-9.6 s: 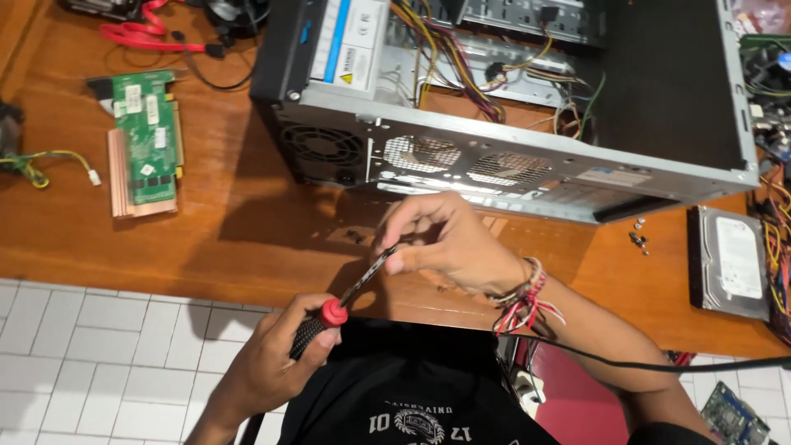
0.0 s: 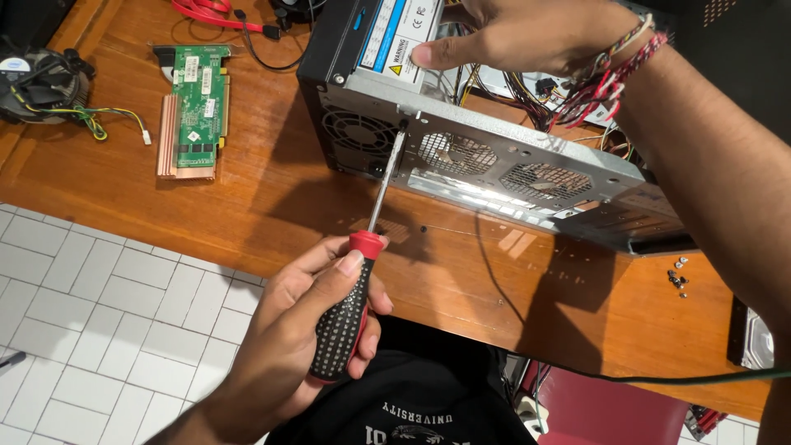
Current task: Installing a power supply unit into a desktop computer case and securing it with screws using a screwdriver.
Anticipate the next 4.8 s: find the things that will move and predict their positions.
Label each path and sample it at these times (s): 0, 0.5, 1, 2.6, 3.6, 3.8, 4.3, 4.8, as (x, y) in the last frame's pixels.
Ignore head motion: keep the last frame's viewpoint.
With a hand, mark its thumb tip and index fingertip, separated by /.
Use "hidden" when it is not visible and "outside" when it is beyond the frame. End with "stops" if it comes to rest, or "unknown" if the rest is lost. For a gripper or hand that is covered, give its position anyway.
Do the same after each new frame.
red and black screwdriver: (365, 245) (361, 243) (364, 244) (365, 244) (350, 238) (350, 235) (359, 244) (372, 242)
left hand: (357, 260)/(384, 250) (365, 258)/(362, 252) (337, 251)/(398, 254) (353, 267)/(355, 252) (353, 270)/(350, 246) (331, 282)/(351, 238) (373, 298)/(350, 247) (373, 309)/(368, 229)

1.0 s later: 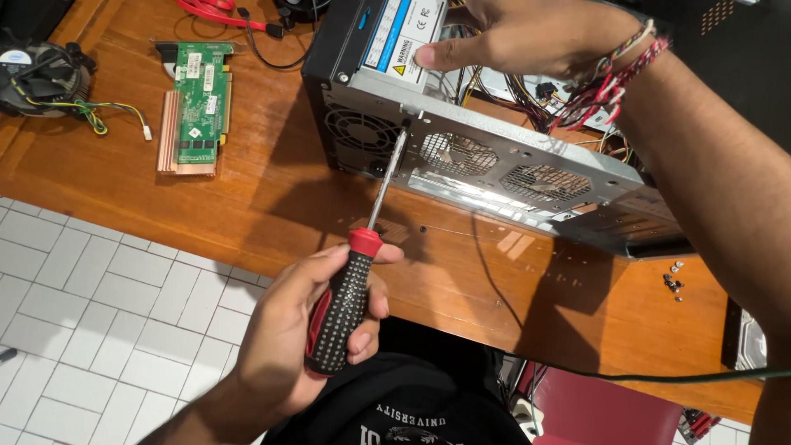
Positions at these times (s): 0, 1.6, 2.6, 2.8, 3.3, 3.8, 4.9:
red and black screwdriver: (365, 242) (365, 241) (351, 235) (351, 233) (360, 241) (373, 239) (359, 234)
left hand: (338, 248)/(398, 252) (354, 264)/(356, 249) (354, 267)/(351, 243) (331, 278)/(352, 235) (373, 295)/(351, 244) (373, 306)/(369, 226) (348, 296)/(365, 260)

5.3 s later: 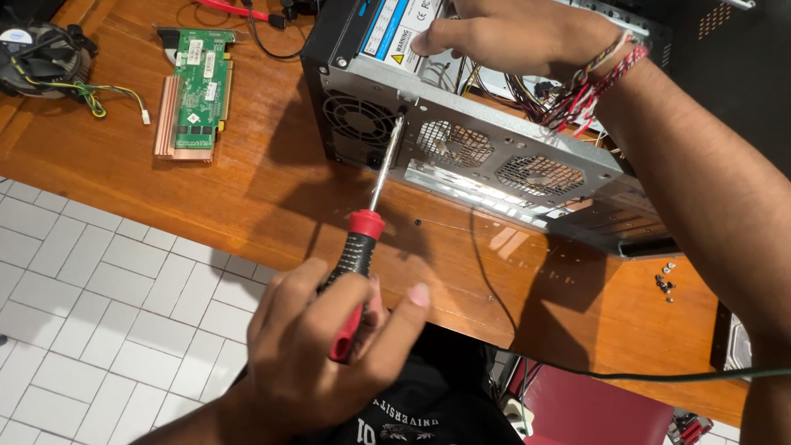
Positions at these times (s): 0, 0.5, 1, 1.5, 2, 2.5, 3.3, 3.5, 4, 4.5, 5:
red and black screwdriver: (366, 224) (353, 221) (354, 221) (343, 215) (352, 221) (332, 214) (336, 209) (345, 217) stops
left hand: (356, 289)/(415, 292) (344, 276)/(353, 252) (336, 281)/(405, 267) (324, 264)/(321, 225) (384, 275)/(422, 280) (319, 259)/(299, 191) (326, 235)/(339, 197) (317, 253)/(339, 206) (309, 246)/(335, 248) (322, 252)/(346, 270) (342, 252)/(336, 215)
right hand: (412, 41)/(478, 33) (411, 44)/(481, 38) (411, 38)/(473, 45) (413, 37)/(476, 44) (414, 37)/(471, 51) (411, 40)/(479, 39) (410, 40)/(477, 38) (412, 38)/(470, 40) (411, 38)/(465, 30) (411, 37)/(449, 46) (410, 37)/(461, 42)

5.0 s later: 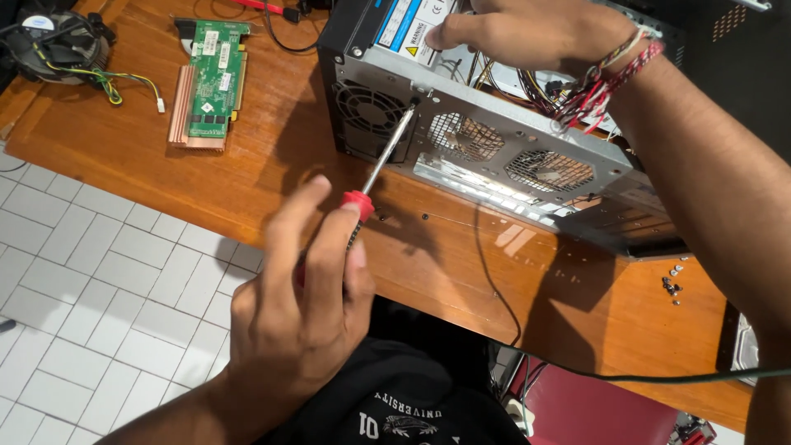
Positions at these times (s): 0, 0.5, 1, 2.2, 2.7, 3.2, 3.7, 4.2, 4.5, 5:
left hand: (354, 239)/(349, 203) (360, 249)/(415, 245) (365, 222)/(438, 267) (337, 203)/(347, 195) (328, 201)/(366, 211) (335, 223)/(321, 175) (364, 247)/(414, 220) (345, 251)/(345, 188) (336, 231)/(328, 168) (349, 228)/(340, 166)
right hand: (425, 35)/(474, 41) (424, 34)/(466, 37) (424, 33)/(489, 43) (426, 33)/(460, 32) (425, 30)/(473, 40) (424, 33)/(477, 41) (426, 32)/(480, 42) (422, 33)/(478, 44) (420, 31)/(480, 34) (419, 31)/(442, 42)

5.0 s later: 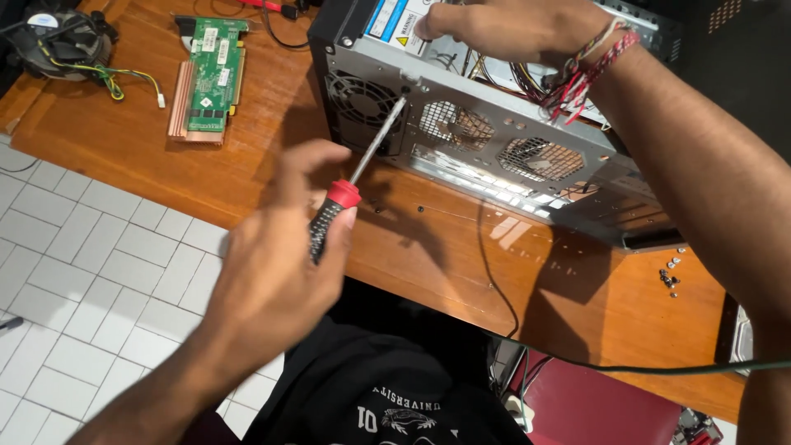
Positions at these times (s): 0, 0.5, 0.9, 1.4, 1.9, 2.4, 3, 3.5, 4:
red and black screwdriver: (344, 194) (347, 196) (352, 196) (363, 194) (348, 190) (350, 194) (346, 183) (356, 190) (354, 186)
left hand: (348, 214)/(339, 154) (350, 210)/(348, 164) (347, 198)/(356, 187) (356, 193)/(364, 189) (367, 200)/(351, 175) (343, 223)/(353, 143) (318, 202)/(360, 173) (336, 208)/(354, 162) (351, 199)/(378, 197)
right hand: (416, 23)/(440, 35) (414, 24)/(465, 21) (415, 21)/(462, 24) (416, 21)/(460, 24) (418, 21)/(457, 27) (416, 20)/(459, 22) (417, 21)/(459, 29) (422, 26)/(472, 18) (421, 22)/(466, 17)

